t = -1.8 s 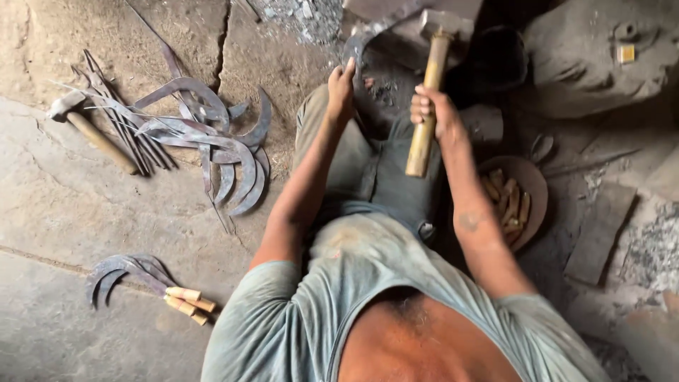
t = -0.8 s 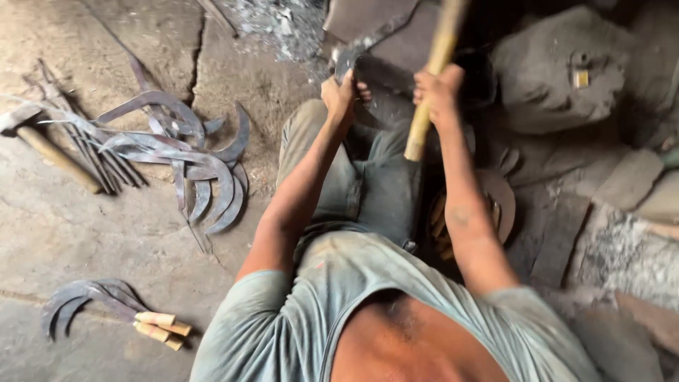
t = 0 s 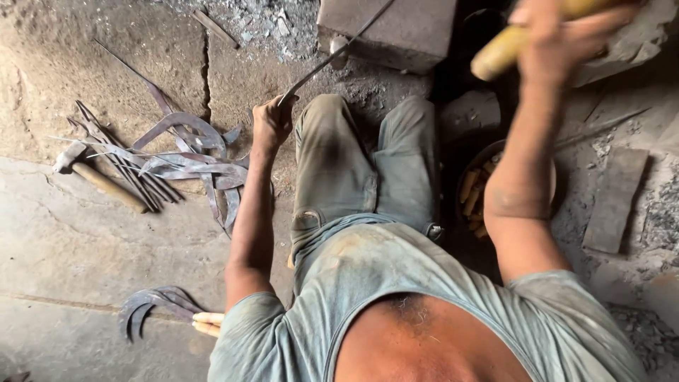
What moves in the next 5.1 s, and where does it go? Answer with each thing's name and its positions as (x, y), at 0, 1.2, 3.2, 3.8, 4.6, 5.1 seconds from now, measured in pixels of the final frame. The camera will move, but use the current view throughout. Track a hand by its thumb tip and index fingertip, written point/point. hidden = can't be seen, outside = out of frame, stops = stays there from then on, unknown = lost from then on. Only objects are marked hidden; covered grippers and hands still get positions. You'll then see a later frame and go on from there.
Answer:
heavy hammer with yellow handle: (546, 23) (465, 89) (436, 56) stops
curved steel sickle blade: (318, 69) (259, 105) (410, 146) (409, 142) (395, 86) hidden
short wooden sickle handle: hidden hidden hidden (527, 84) (505, 37) (403, 23)
left hand: (290, 101)/(295, 99) (224, 140)/(238, 148) (360, 162)/(359, 175) (370, 162)/(368, 167) (359, 113)/(353, 108) (398, 28)/(392, 17)
right hand: (522, 0)/outside (424, 80)/(418, 88) unknown

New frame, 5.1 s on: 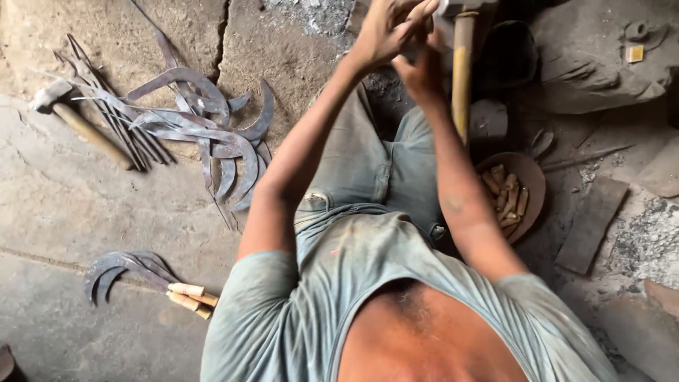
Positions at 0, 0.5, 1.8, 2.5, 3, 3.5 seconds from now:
heavy hammer with yellow handle: (463, 58) (470, 51) (417, 56) (504, 162) (545, 161) (530, 175)
curved steel sickle blade: hidden hidden hidden (383, 30) (380, 61) (379, 71)
short wooden sickle handle: (433, 11) hidden outside hidden hidden hidden
left hand: (427, 15)/(423, 2) outside outside outside unknown
right hand: (400, 47)/(409, 24) (485, 14)/(465, 14) (418, 30)/(423, 19) (461, 152)/(475, 145) (494, 150)/(513, 141) (489, 164)/(510, 160)

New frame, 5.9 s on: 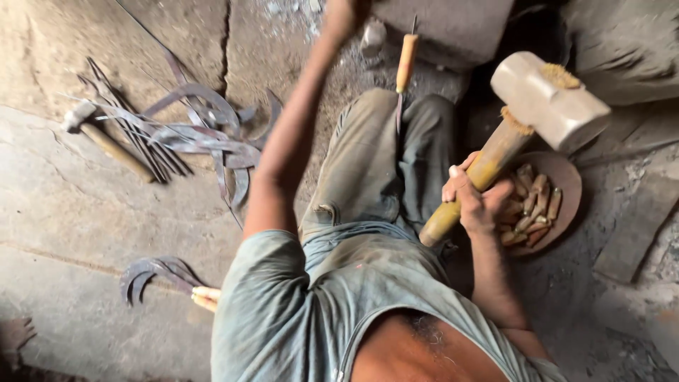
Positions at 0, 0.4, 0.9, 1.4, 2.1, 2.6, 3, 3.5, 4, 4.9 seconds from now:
heavy hammer with yellow handle: (509, 138) (610, 205) (624, 135) (475, 117) (539, 99) (428, 76) (438, 108) (598, 146) (546, 141) (476, 136)
curved steel sickle blade: (399, 117) (399, 117) (399, 117) (399, 117) (386, 143) (379, 146) (376, 161) (361, 111) (328, 96) (319, 52)
short wooden sickle handle: (405, 64) (405, 64) (405, 64) (405, 64) (403, 57) (390, 56) (383, 71) (368, 36) (378, 86) (338, 65)
short metal tube punch: hidden (409, 14) (416, 26) outside (249, 12) stops
left hand: (379, 4)/outside (409, 24)/(407, 18) (420, 31)/(424, 17) outside (408, 56)/(399, 58) (400, 54)/(389, 60) (400, 61)/(393, 68) (419, 8)/(408, 9) (419, 70)/(407, 68) (396, 32)/(379, 40)
right hand: (454, 171)/(463, 169) (540, 185)/(580, 178) (576, 115)/(578, 120) (446, 143)/(452, 147) (531, 142)/(488, 133) (437, 62)/(429, 87) (431, 101)/(429, 115) (565, 116)/(598, 101) unknown

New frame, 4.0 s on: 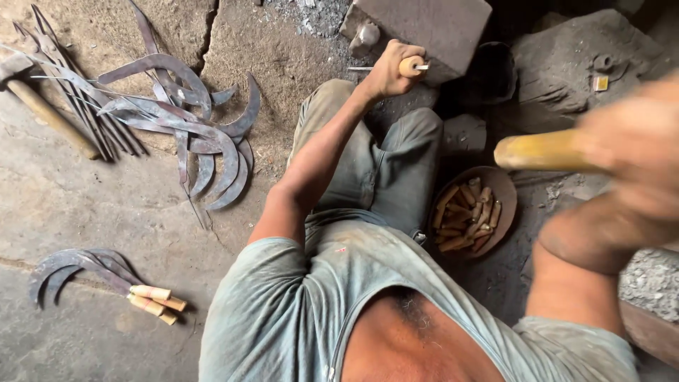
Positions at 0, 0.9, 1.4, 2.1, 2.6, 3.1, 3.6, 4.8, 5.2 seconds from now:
heavy hammer with yellow handle: (549, 139) (483, 131) (483, 186) (536, 40) (487, 73) (438, 88) (453, 115) (504, 67) (544, 66)
curved steel sickle blade: (363, 69) (363, 22) outside (347, 139) (351, 146) (353, 143) outside (430, 32) (434, 28)
short wooden sickle handle: (410, 67) (374, 41) outside (409, 32) (413, 45) (413, 40) outside (383, 131) (387, 142)
left hand: (424, 70)/(413, 66) (407, 30)/(390, 35) outside (386, 47)/(378, 69) (390, 57)/(380, 85) (389, 52)/(381, 81) outside (393, 94)/(386, 116) (392, 95)/(386, 119)

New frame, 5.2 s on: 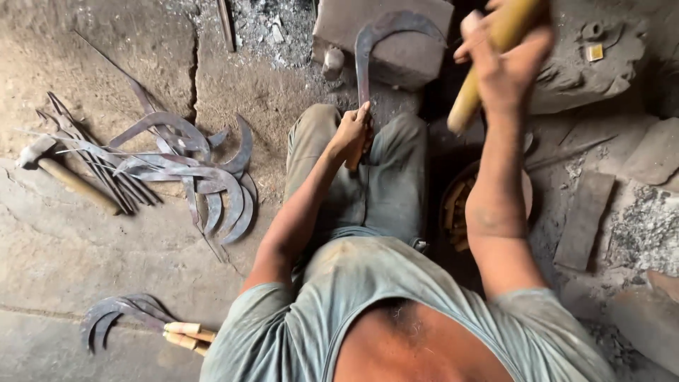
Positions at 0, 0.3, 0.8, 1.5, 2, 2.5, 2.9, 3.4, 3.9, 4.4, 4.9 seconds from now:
heavy hammer with yellow handle: (499, 42) (409, 69) (462, 43) (435, 64) (428, 76) (433, 75) (445, 81) (577, 30) (496, 35) (474, 32) (408, 34)
curved steel sickle blade: (376, 30) (367, 26) (354, 21) (350, 23) (336, 31) (331, 30) (382, 22) (385, 27) (387, 35) (389, 33) (394, 42)
short wooden sickle handle: (356, 149) (358, 146) (355, 151) (351, 152) (348, 153) (346, 153) (350, 125) (366, 145) (360, 155) (361, 157) (360, 163)
left hand: (368, 97)/(368, 121) (368, 95)/(369, 119) (357, 101)/(363, 125) (357, 106)/(361, 129) (349, 103)/(354, 128) (345, 105)/(351, 128) (355, 89)/(348, 99) (368, 94)/(373, 108) (369, 108)/(369, 123) (371, 112)/(371, 130) (377, 112)/(374, 130)
right hand: (474, 9)/(483, 12) (405, 71)/(419, 66) (429, 42)/(442, 38) (423, 63)/(430, 64) (414, 88)/(425, 85) (419, 98)/(428, 95) (425, 101)/(439, 96) (554, 9)/(602, 10) (449, 36)/(455, 51) (441, 45)/(467, 40) (390, 72)/(398, 74)

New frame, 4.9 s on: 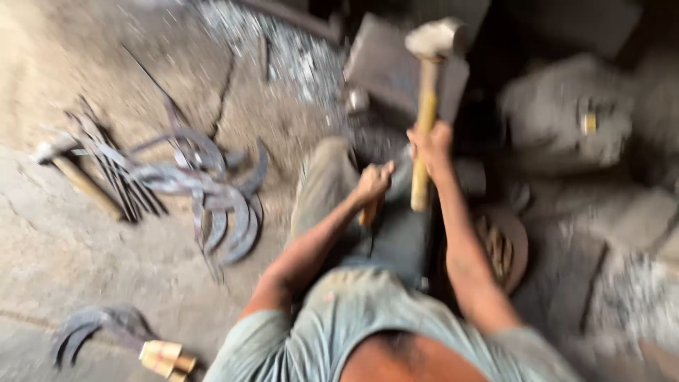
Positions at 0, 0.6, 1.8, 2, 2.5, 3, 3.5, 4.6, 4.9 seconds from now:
heavy hammer with yellow handle: (428, 101) (417, 92) (421, 139) (421, 139) (421, 139) (421, 139) (421, 139) (460, 134) (600, 114)
curved steel sickle blade: (414, 106) (403, 94) (316, 72) (302, 86) (209, 201) (121, 335) stops
short wooden sickle handle: (370, 208) (367, 200) (353, 200) (336, 207) (306, 258) (188, 362) stops
curved steel sickle blade: (215, 188) (215, 188) (215, 188) (215, 188) (215, 188) (215, 188) (226, 211) (352, 124) (363, 125)
left hand: (391, 163)/(386, 179) (386, 154)/(381, 177) (332, 173)/(332, 167) (285, 190)/(288, 191) (265, 219)/(258, 222) (168, 325)/(164, 329) (255, 223)/(232, 228) (335, 146)/(337, 142) (343, 147)/(346, 147)
right hand: (409, 130)/(416, 133) (399, 123)/(404, 122) (335, 191)/(346, 198) (317, 198)/(335, 202) (296, 262)/(299, 253) (337, 219)/(339, 217) (384, 194)/(387, 189) (438, 160)/(446, 158) (532, 95)/(548, 93)

